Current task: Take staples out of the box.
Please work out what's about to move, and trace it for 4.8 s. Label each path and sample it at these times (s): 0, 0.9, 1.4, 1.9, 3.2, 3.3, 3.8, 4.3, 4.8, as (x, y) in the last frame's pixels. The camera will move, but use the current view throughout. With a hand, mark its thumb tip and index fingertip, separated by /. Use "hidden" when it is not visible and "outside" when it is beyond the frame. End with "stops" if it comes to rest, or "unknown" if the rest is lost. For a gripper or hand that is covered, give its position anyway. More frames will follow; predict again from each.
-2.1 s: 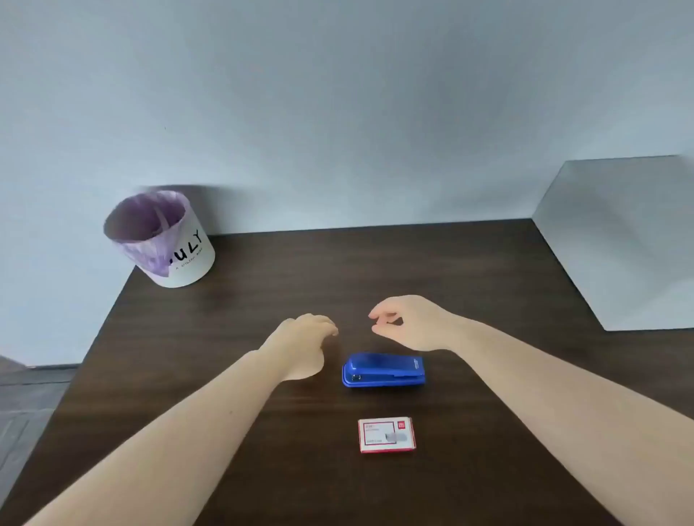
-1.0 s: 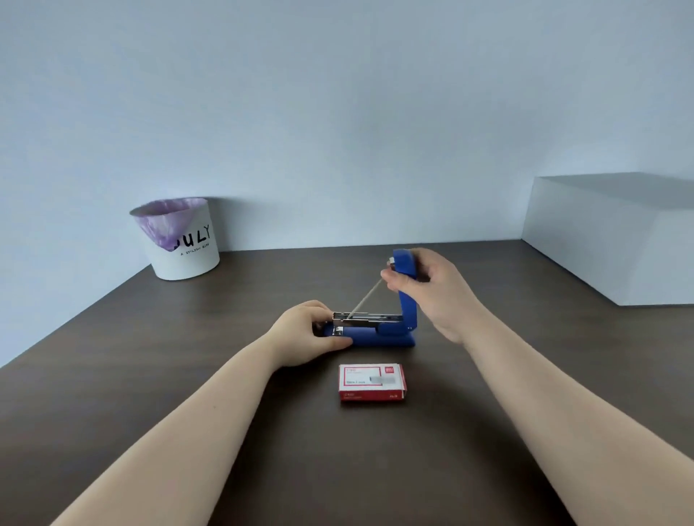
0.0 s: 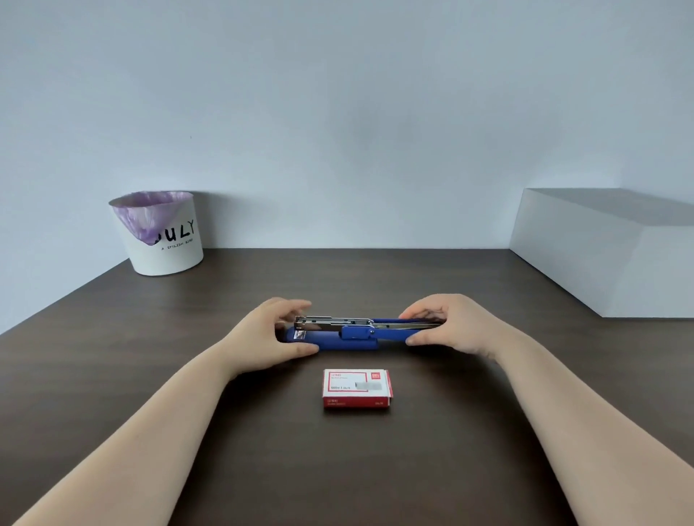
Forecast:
red and white staple box: (357, 388) (349, 367) (347, 357) (336, 348) (344, 348) (343, 350) (346, 356) (344, 367) (344, 376)
strip of silver staples: hidden hidden hidden hidden (380, 336) (392, 335) (390, 330) (384, 315) (387, 302)
left hand: (316, 347)/(316, 307) (354, 388)/(344, 358) (351, 384)/(342, 348) (332, 372)/(318, 340) (343, 364)/(339, 331) (344, 366)/(339, 335) (345, 375)/(339, 339) (350, 387)/(342, 352) (343, 381)/(334, 353)
right hand: (407, 343)/(399, 320) (367, 381)/(359, 341) (368, 378)/(357, 343) (393, 368)/(386, 343) (380, 328)/(380, 336) (391, 320)/(392, 330) (394, 318)/(388, 325) (387, 310)/(380, 309) (389, 304)/(386, 295)

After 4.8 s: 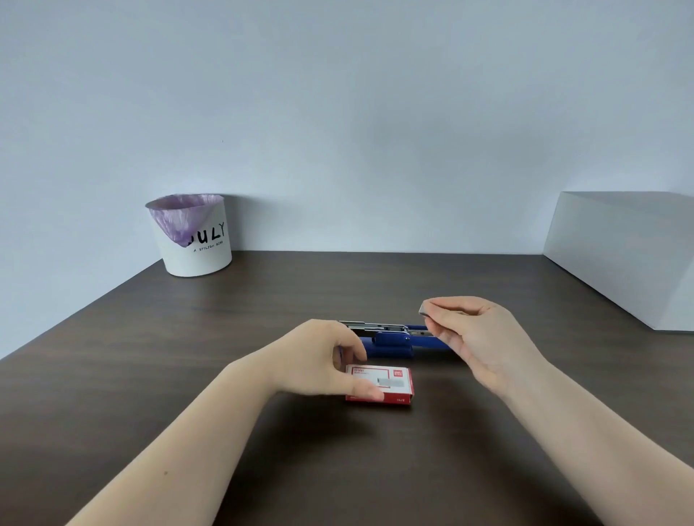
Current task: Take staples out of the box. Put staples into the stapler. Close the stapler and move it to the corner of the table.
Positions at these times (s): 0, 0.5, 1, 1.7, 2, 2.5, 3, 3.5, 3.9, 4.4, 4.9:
blue stapler: (388, 339) (367, 340) (357, 340) (359, 341) (362, 340) (358, 341) (356, 343) (380, 342) (377, 339) (360, 338) (364, 332)
strip of silver staples: (425, 309) (376, 314) (365, 321) (373, 322) (363, 325) (359, 326) (343, 324) hidden hidden hidden hidden
left hand: (381, 390)/(370, 361) (336, 350)/(331, 323) (341, 350)/(337, 335) (340, 349)/(338, 333) (340, 350)/(336, 334) (339, 350)/(337, 333) (339, 351)/(335, 335) (339, 353)/(332, 337) (339, 354)/(330, 337) (339, 355)/(331, 337) (337, 350)/(333, 330)
right hand: (427, 311)/(424, 302) (373, 312)/(365, 296) (362, 321)/(353, 306) (373, 323)/(362, 312) (371, 316)/(367, 310) (378, 316)/(373, 331) (364, 319)/(368, 328) (407, 349)/(404, 312) (430, 334)/(432, 313) (342, 321)/(335, 295) (384, 333)/(384, 318)

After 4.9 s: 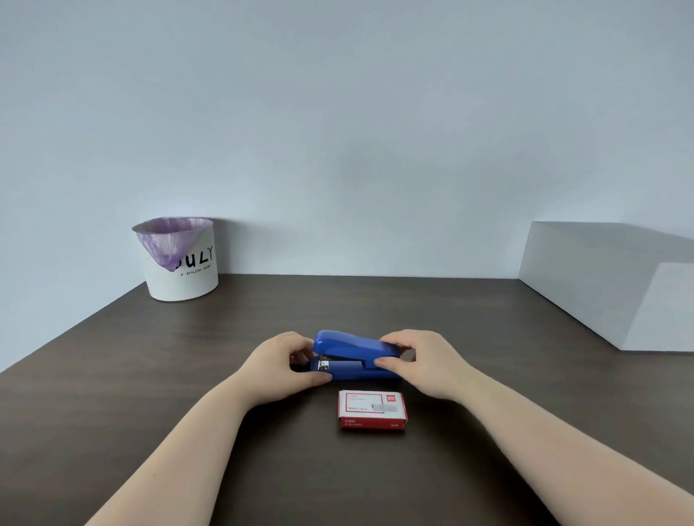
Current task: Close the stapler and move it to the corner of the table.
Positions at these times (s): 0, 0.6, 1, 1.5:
blue stapler: (357, 357) (501, 307) (530, 292) (529, 280)
left hand: (329, 376)/(325, 355) (364, 316)/(362, 320) (461, 289)/(457, 297) (489, 298)/(483, 303)
right hand: (376, 358)/(375, 343) (511, 315)/(527, 319) (541, 299)/(550, 302) (536, 290)/(541, 284)

